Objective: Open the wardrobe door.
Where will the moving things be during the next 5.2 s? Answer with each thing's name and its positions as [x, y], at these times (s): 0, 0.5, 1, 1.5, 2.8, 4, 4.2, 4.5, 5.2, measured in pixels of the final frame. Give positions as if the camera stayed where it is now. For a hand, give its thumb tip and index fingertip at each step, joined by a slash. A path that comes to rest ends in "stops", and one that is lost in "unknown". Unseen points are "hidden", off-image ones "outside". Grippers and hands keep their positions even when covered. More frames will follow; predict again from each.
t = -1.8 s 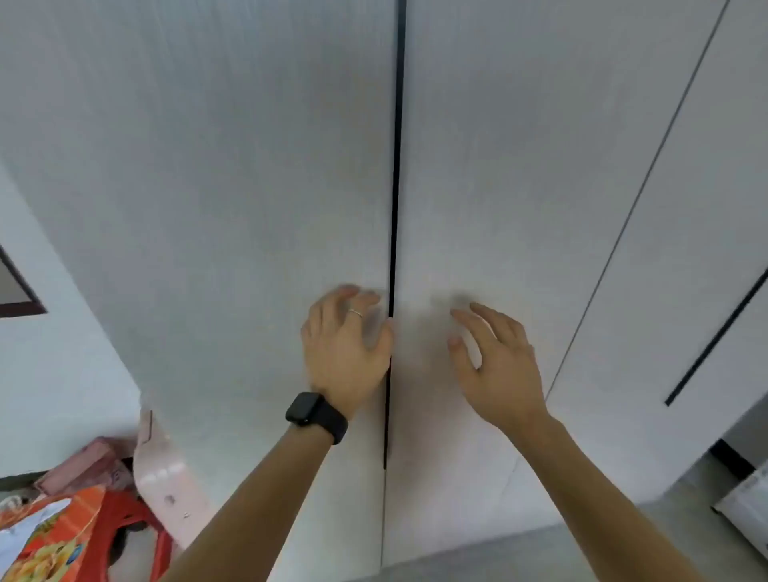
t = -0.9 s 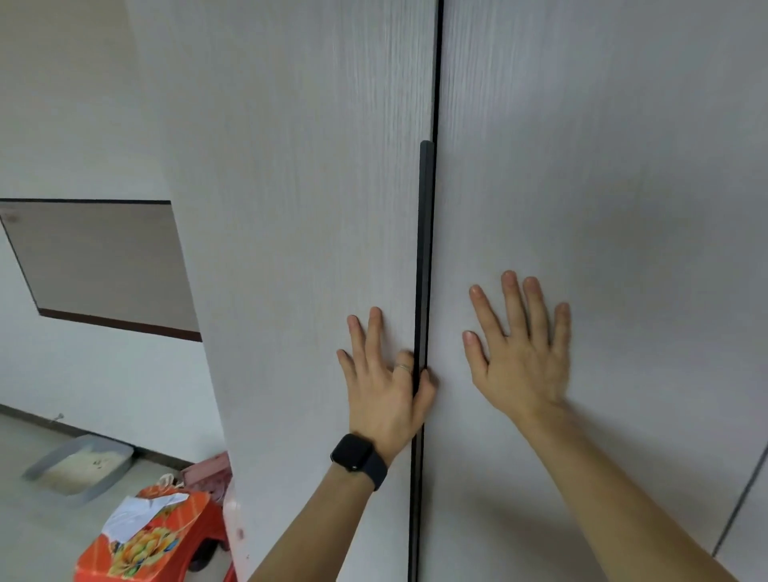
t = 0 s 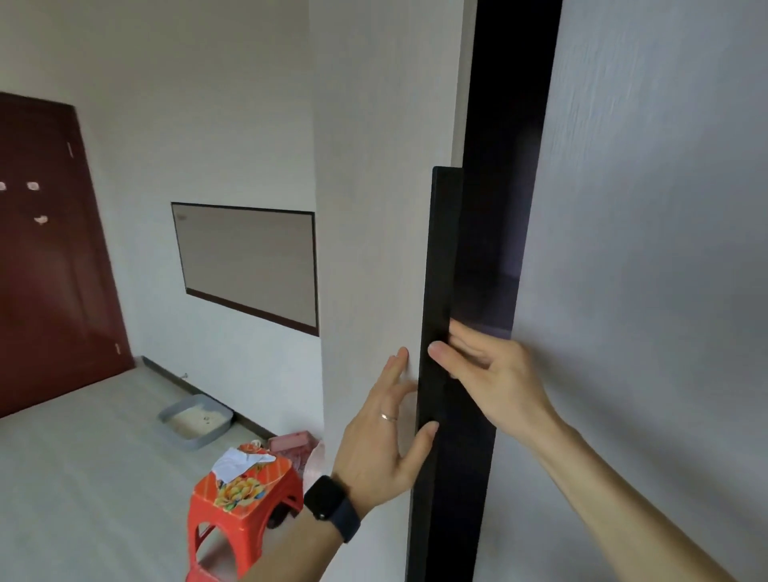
wardrobe door with long black handle: [384, 276] [266, 347] [214, 278] [201, 314] [201, 314] hidden hidden hidden hidden
plain wardrobe door without handle: [648, 288] [648, 288] [648, 288] [648, 288] [595, 322] [763, 570] outside outside outside
left hand: [437, 416]/[424, 376] [233, 456]/[215, 415] [98, 423]/[89, 378] [178, 456]/[175, 407] [498, 404]/[498, 380] outside outside outside unknown
right hand: [431, 346]/[429, 313] [248, 374]/[248, 326] [169, 369]/[129, 330] [264, 410]/[251, 383] [561, 395]/[584, 353] outside outside unknown

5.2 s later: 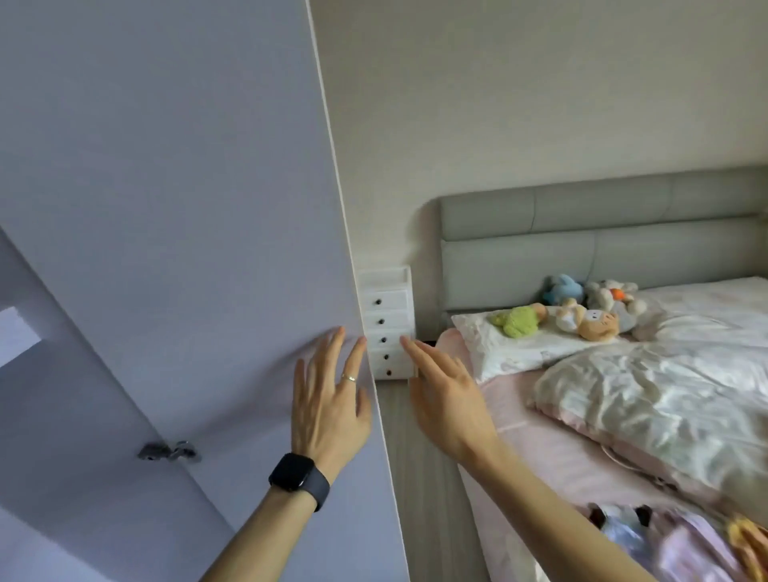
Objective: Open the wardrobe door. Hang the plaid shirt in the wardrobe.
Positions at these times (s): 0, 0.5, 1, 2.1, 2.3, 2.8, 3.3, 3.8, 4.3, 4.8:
plain wardrobe door without handle: [210, 264] [264, 408] stops
orange plaid shirt: [749, 546] [749, 546] [749, 546] outside outside outside outside outside outside outside
left hand: [355, 395]/[359, 341] outside/[623, 568] outside outside outside outside [656, 539]/[653, 532] outside outside outside
right hand: [417, 382]/[404, 338] outside outside outside outside outside outside [608, 566]/[594, 565] outside outside

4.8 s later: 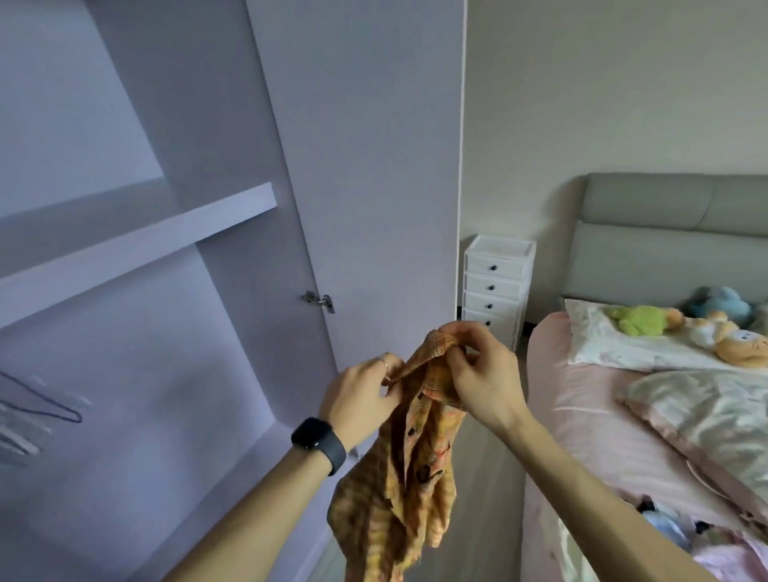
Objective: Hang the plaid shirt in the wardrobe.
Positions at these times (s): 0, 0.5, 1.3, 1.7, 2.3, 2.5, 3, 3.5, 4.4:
orange plaid shirt: [398, 468] [376, 449] [252, 455] [224, 441] outside outside outside outside [313, 497]
white wire hanger: hidden hidden hidden hidden [30, 362] [21, 369] [39, 349] [96, 343] [266, 401]
left hand: [406, 381]/[402, 372] [280, 391]/[285, 389] [159, 411]/[159, 417] [92, 449]/[86, 451] outside outside outside outside [225, 441]/[228, 446]
right hand: [453, 347]/[437, 336] [400, 355]/[395, 351] [291, 345]/[289, 347] [241, 354]/[237, 359] [60, 403]/[63, 382] [52, 396]/[65, 380] [76, 359]/[85, 363] [146, 363]/[151, 370] [299, 405]/[302, 421]

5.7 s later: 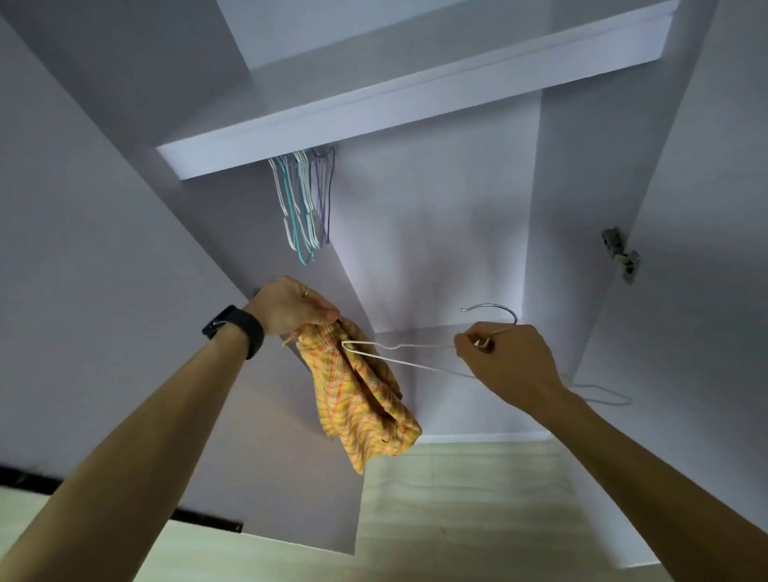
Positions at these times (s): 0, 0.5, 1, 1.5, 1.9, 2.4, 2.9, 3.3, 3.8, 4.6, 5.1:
orange plaid shirt: [356, 394] [364, 410] [371, 411] [361, 357] [344, 361] [371, 378] [407, 369] [393, 354] [378, 349] [382, 365] [383, 360]
white wire hanger: [480, 358] [399, 349] [397, 318] [395, 233] [331, 211] [312, 259] [355, 271] [366, 260] [358, 262] [362, 271] [373, 266]
left hand: [337, 314]/[336, 312] [360, 318]/[364, 305] [369, 304]/[370, 294] [345, 247]/[347, 244] [293, 243]/[298, 244] [270, 273]/[274, 274] [291, 272]/[311, 246] [317, 273]/[327, 250] [318, 261]/[319, 250] [319, 261]/[320, 263] [343, 267]/[337, 233]
right hand: [458, 333]/[461, 352] [396, 313]/[402, 340] [403, 287]/[400, 305] [408, 331]/[420, 317] [391, 310]/[395, 312] [438, 256]/[453, 264] [465, 229]/[464, 231] [394, 272]/[392, 265] [407, 236]/[396, 227] [429, 271]/[417, 265] [422, 256]/[418, 252]

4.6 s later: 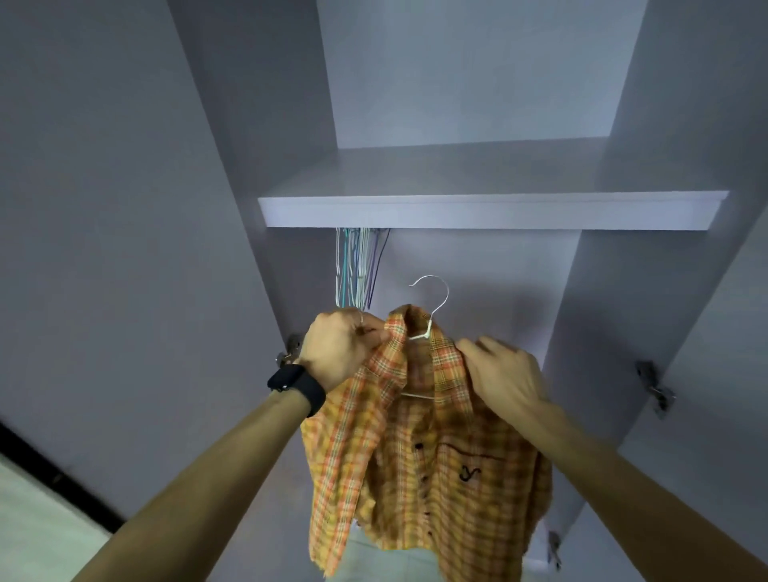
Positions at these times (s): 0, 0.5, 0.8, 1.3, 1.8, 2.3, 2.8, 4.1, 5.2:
orange plaid shirt: [420, 444] [423, 440] [432, 436] [431, 441] [437, 459] [439, 463] [415, 469] [416, 424] [476, 459]
white wire hanger: [422, 348] [434, 347] [447, 352] [465, 352] [441, 365] [454, 372] [428, 373] [388, 336] [465, 357]
left hand: [384, 330]/[384, 331] [406, 340]/[405, 308] [384, 355]/[383, 350] [366, 363]/[364, 357] [413, 363]/[419, 333] [426, 367]/[428, 349] [444, 351]/[446, 341] [385, 301]/[394, 281] [472, 321]/[473, 311]
right hand: [479, 362]/[469, 354] [478, 347]/[473, 342] [495, 353]/[488, 349] [478, 312]/[485, 344] [451, 328]/[459, 356] [459, 346]/[464, 364] [452, 379]/[450, 377] [533, 402]/[534, 400] [498, 368]/[491, 359]

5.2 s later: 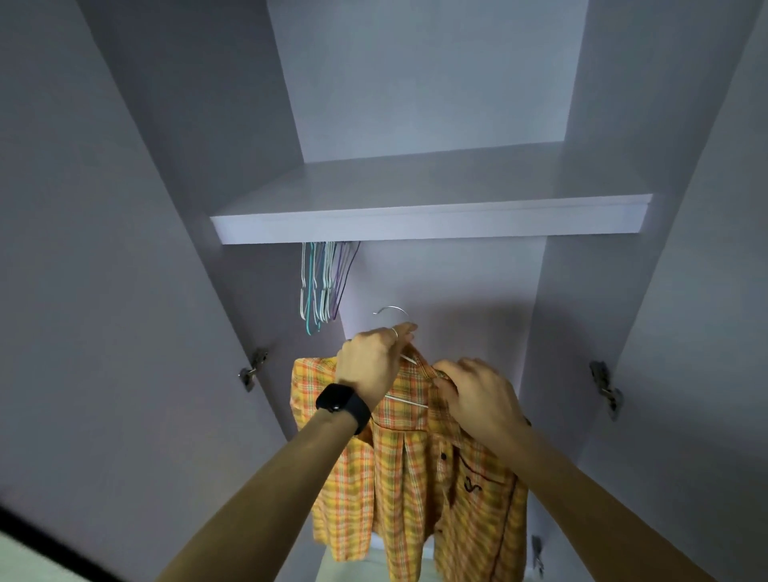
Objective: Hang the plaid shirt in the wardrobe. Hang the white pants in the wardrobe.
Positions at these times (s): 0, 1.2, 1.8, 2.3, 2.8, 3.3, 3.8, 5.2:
orange plaid shirt: [414, 468] [494, 366] [527, 334] [518, 335] [494, 325] [494, 325] hidden hidden
white wire hanger: [406, 366] [517, 289] [550, 246] [538, 256] hidden hidden hidden hidden
left hand: [408, 331]/[413, 321] [465, 260]/[477, 229] [471, 260]/[478, 230] [461, 263]/[478, 231] [489, 372]/[502, 343] outside unknown
right hand: [439, 376]/[434, 367] [535, 308]/[538, 298] [566, 252]/[571, 252] [539, 274]/[553, 277] [562, 436]/[571, 417] outside unknown

